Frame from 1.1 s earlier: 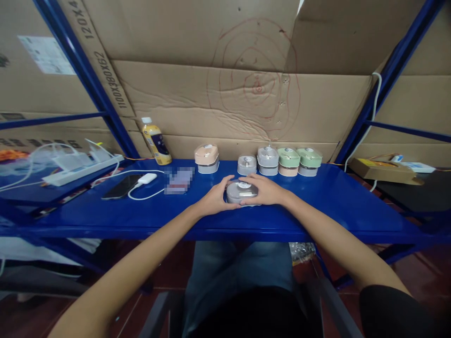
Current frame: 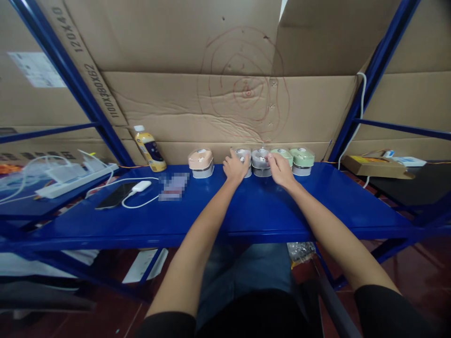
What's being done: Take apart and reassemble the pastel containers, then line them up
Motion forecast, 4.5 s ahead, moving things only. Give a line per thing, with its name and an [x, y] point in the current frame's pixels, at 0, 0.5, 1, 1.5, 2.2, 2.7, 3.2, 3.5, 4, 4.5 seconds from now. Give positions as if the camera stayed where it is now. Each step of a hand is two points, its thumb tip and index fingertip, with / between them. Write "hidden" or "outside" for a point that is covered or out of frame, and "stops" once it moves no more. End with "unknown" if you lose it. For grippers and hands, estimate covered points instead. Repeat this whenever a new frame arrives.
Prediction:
peach soap container: [200, 160] [204, 158] [204, 159] [240, 196] [238, 197] [231, 184] [234, 188] [235, 196] stops
clear plastic lid: [200, 155] [204, 153] [203, 154] [242, 190] [265, 167] [264, 166] [263, 166] [262, 168] [237, 190] [238, 190]
left hand: [247, 155]/[231, 151] [215, 162]/[196, 151] [212, 163]/[198, 152] [239, 214]/[237, 177] [235, 210]/[241, 194] [230, 194]/[232, 186] [231, 199]/[234, 186] [233, 208]/[236, 189] [237, 211]/[230, 176] [232, 206]/[234, 185]
right hand: [268, 154]/[262, 162] [267, 154]/[261, 163] [267, 155]/[263, 164] [244, 201]/[239, 170] [260, 168]/[260, 166] [261, 167]/[261, 166] [260, 168]/[260, 168] [258, 170]/[259, 168] [239, 206]/[232, 182] [239, 205]/[231, 182]

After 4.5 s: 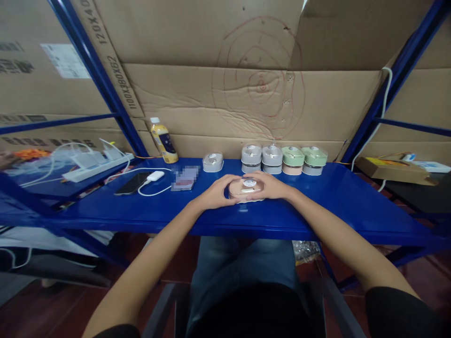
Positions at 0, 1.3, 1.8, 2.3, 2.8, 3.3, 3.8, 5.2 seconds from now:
peach soap container: [247, 191] [232, 180] [233, 163] stops
grey soap container: [213, 162] [213, 162] [213, 162] [213, 161] [248, 193] [259, 191] [240, 173] [253, 190]
clear plastic lid: [248, 185] [232, 176] [234, 159] stops
clear plastic lid: [213, 158] [213, 158] [213, 158] [229, 172] [248, 189] [275, 163] [274, 164] [255, 183]
left hand: [241, 201]/[242, 180] [230, 191]/[226, 174] [236, 169]/[229, 158] [222, 173]/[219, 162] [248, 207]/[254, 189] [254, 207]/[255, 190] [237, 184]/[235, 179] [251, 206]/[243, 169]
right hand: [247, 200]/[240, 177] [254, 184]/[254, 169] [254, 184]/[254, 176] [254, 185]/[254, 178] [247, 213]/[236, 176] [266, 173]/[268, 159] [265, 173]/[268, 160] [254, 198]/[247, 177]

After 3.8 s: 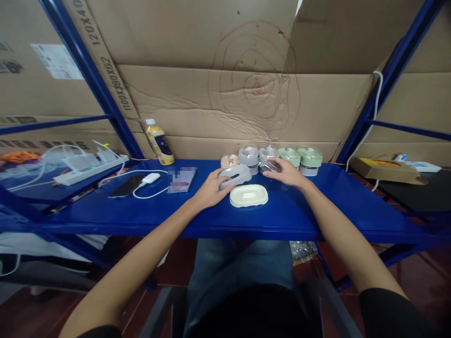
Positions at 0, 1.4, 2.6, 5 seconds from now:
grey soap container: [235, 176] [250, 193] [241, 193] [208, 154]
clear plastic lid: [271, 165] [252, 184] [241, 187] [208, 151]
left hand: [234, 185]/[233, 181] [248, 207]/[240, 170] [239, 207]/[236, 179] [231, 161]/[228, 155]
right hand: [263, 175]/[265, 162] [251, 199]/[244, 178] [242, 195]/[239, 175] unknown

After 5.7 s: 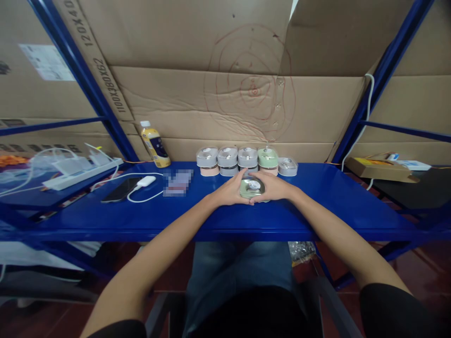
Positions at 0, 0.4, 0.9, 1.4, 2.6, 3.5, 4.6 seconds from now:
green soap container: [252, 189] [254, 190] [238, 179] [255, 189] [255, 187] [321, 175] [304, 166]
grey soap container: [288, 167] [288, 167] [288, 167] [288, 167] [288, 167] [288, 167] [294, 186]
clear plastic lid: [252, 185] [280, 167] [283, 175] [276, 166] [255, 182] [320, 171] [304, 161]
clear plastic lid: [288, 162] [288, 162] [288, 162] [288, 162] [288, 162] [288, 162] [294, 180]
left hand: [254, 206]/[250, 167] [252, 201]/[254, 189] [238, 183]/[235, 180] [254, 201]/[257, 180] [257, 203]/[248, 166] [252, 197]/[248, 179] [252, 197]/[248, 182]
right hand: [252, 203]/[245, 173] [271, 174]/[270, 167] [271, 175]/[272, 177] [267, 173]/[265, 165] [254, 198]/[245, 175] [313, 175]/[322, 167] [285, 180]/[301, 172]

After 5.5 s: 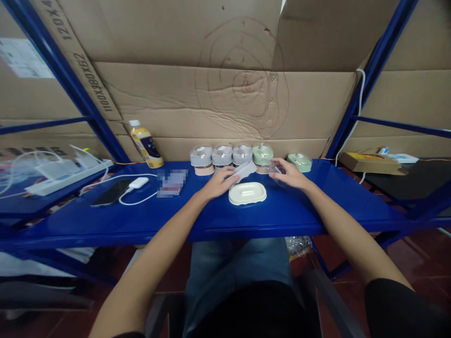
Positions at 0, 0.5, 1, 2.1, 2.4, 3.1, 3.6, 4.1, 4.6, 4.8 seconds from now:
grey soap container: [242, 172] [250, 188] [257, 192] [266, 189] [274, 189] [286, 170] [285, 168] [282, 164] stops
green soap container: [263, 154] [263, 154] [263, 154] [263, 154] [263, 154] [263, 154] [261, 154] [266, 154] [249, 187] [250, 188]
clear plastic lid: [278, 172] [277, 168] [266, 173] [267, 185] [275, 184] [288, 167] [286, 165] [285, 162] [283, 159] [283, 159]
clear plastic lid: [263, 149] [263, 149] [263, 149] [263, 149] [263, 149] [263, 149] [261, 150] [267, 152] [249, 183] [249, 179]
left hand: [239, 177]/[241, 180] [251, 199]/[252, 189] [257, 207]/[251, 165] [254, 196]/[253, 180] [252, 195]/[253, 185] [250, 195]/[251, 185] [250, 195]/[251, 186] [247, 186]/[239, 166] [246, 200]/[247, 174] [247, 199]/[247, 169]
right hand: [269, 175]/[268, 161] [269, 173]/[269, 158] [265, 188]/[255, 166] [261, 191]/[260, 177] [269, 188]/[271, 175] [288, 178]/[289, 166] [256, 164]/[266, 145] [267, 157]/[269, 147] [254, 198]/[243, 171] [250, 195]/[242, 169]

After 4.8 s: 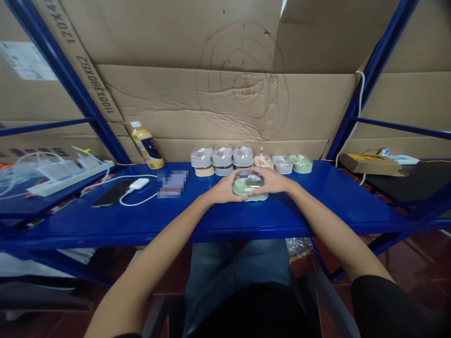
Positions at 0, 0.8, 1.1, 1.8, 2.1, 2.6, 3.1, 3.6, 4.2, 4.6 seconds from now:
green soap container: [250, 189] [242, 173] [252, 187] [251, 189] [250, 189] [257, 170] [300, 153] stops
peach soap container: [264, 162] [264, 162] [264, 162] [264, 162] [264, 162] [264, 162] [264, 162] [260, 165] [263, 180] [249, 188]
clear plastic lid: [249, 180] [269, 161] [269, 161] [251, 184] [250, 185] [258, 166] [300, 149] stops
clear plastic lid: [264, 160] [264, 160] [264, 160] [264, 160] [264, 160] [264, 160] [264, 160] [262, 161] [263, 173] [247, 180]
left hand: [247, 200]/[247, 170] [237, 179]/[237, 179] [248, 196]/[251, 187] [248, 202]/[242, 166] [248, 202]/[243, 167] [242, 183]/[235, 161] [241, 181]/[236, 165] [240, 182]/[236, 166] [244, 188]/[239, 168] [246, 202]/[244, 168]
right hand: [250, 195]/[242, 170] [268, 159]/[265, 158] [266, 160]/[264, 157] [251, 198]/[243, 176] [250, 200]/[240, 176] [262, 181]/[255, 158] [293, 156]/[309, 148] [259, 169]/[262, 156] [250, 178]/[260, 167] [248, 200]/[241, 171]

